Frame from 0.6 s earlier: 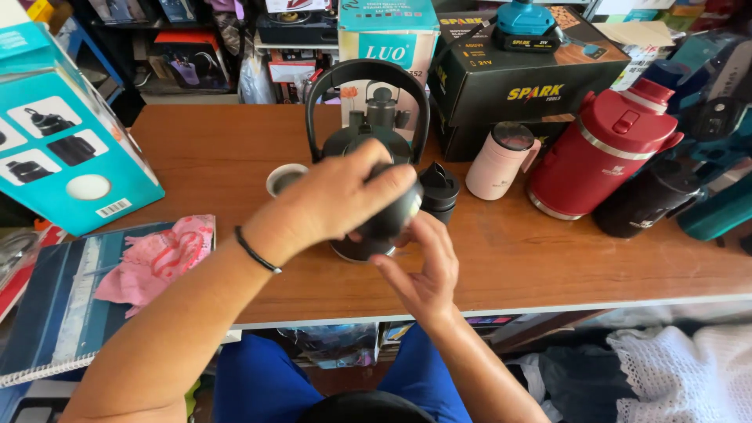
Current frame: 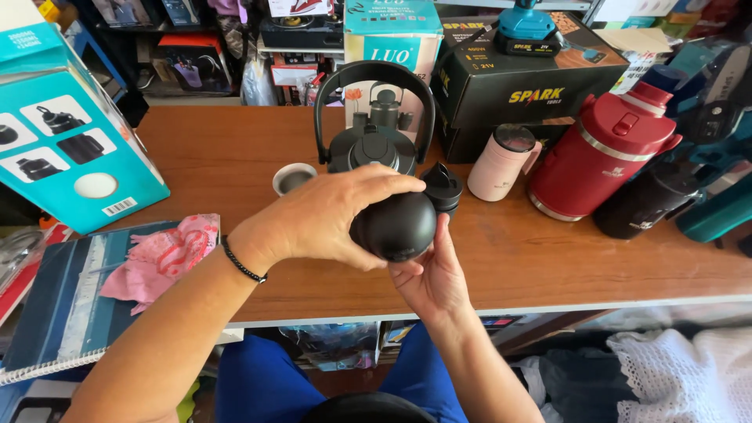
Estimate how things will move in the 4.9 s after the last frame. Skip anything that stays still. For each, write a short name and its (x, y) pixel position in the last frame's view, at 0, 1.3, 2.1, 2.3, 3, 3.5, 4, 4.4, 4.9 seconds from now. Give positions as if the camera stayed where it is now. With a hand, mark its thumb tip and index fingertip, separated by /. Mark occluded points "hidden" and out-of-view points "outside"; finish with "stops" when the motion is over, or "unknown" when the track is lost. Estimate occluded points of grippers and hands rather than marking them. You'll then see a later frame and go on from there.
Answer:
black domed lid: (396, 223) (378, 159) (381, 159) (376, 155) (372, 162) (404, 129) (415, 107) (410, 104) (422, 106)
large black thermos jug with handle and side cups: (367, 170) (367, 170) (367, 170) (367, 170) (369, 207) (397, 176) (405, 157) (396, 158) (404, 165)
left hand: (382, 264)/(423, 177) (368, 199)/(388, 132) (394, 154)/(395, 135) (387, 159)/(380, 113) (353, 263)/(323, 221) (382, 226)/(353, 200) (391, 207)/(363, 184) (385, 214)/(360, 189) (285, 263)/(270, 240)
right hand: (444, 215)/(415, 212) (409, 252)/(398, 250) (404, 252)/(395, 249) (405, 253)/(400, 252) (381, 271)/(402, 237) (395, 246)/(423, 206) (400, 224)/(429, 186) (408, 218)/(425, 191) (415, 220)/(425, 201)

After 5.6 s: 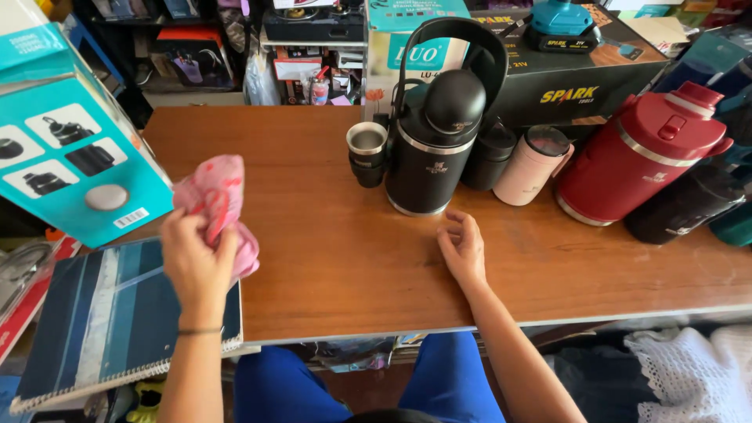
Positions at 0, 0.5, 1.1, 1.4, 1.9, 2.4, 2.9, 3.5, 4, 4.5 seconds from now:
pink cloth: (219, 211) (218, 177) (281, 119) (318, 136) (334, 216) (332, 282) (361, 302) (487, 366) (252, 268) (199, 292)
left hand: (228, 227)/(203, 226) (255, 176)/(227, 159) (309, 122)/(304, 112) (345, 151)/(345, 134) (356, 243)/(356, 216) (365, 301)/(361, 276) (411, 337)/(394, 299) (478, 407)/(515, 388) (260, 313)/(254, 262) (364, 326)/(342, 277)
right hand: (441, 232)/(450, 215) (505, 298)/(509, 283) (517, 326)/(506, 315) (514, 306)/(504, 296) (517, 307)/(511, 299) (512, 311)/(513, 303) (518, 312)/(518, 301) (582, 315)/(569, 293) (564, 307)/(556, 288) (470, 311)/(498, 270)

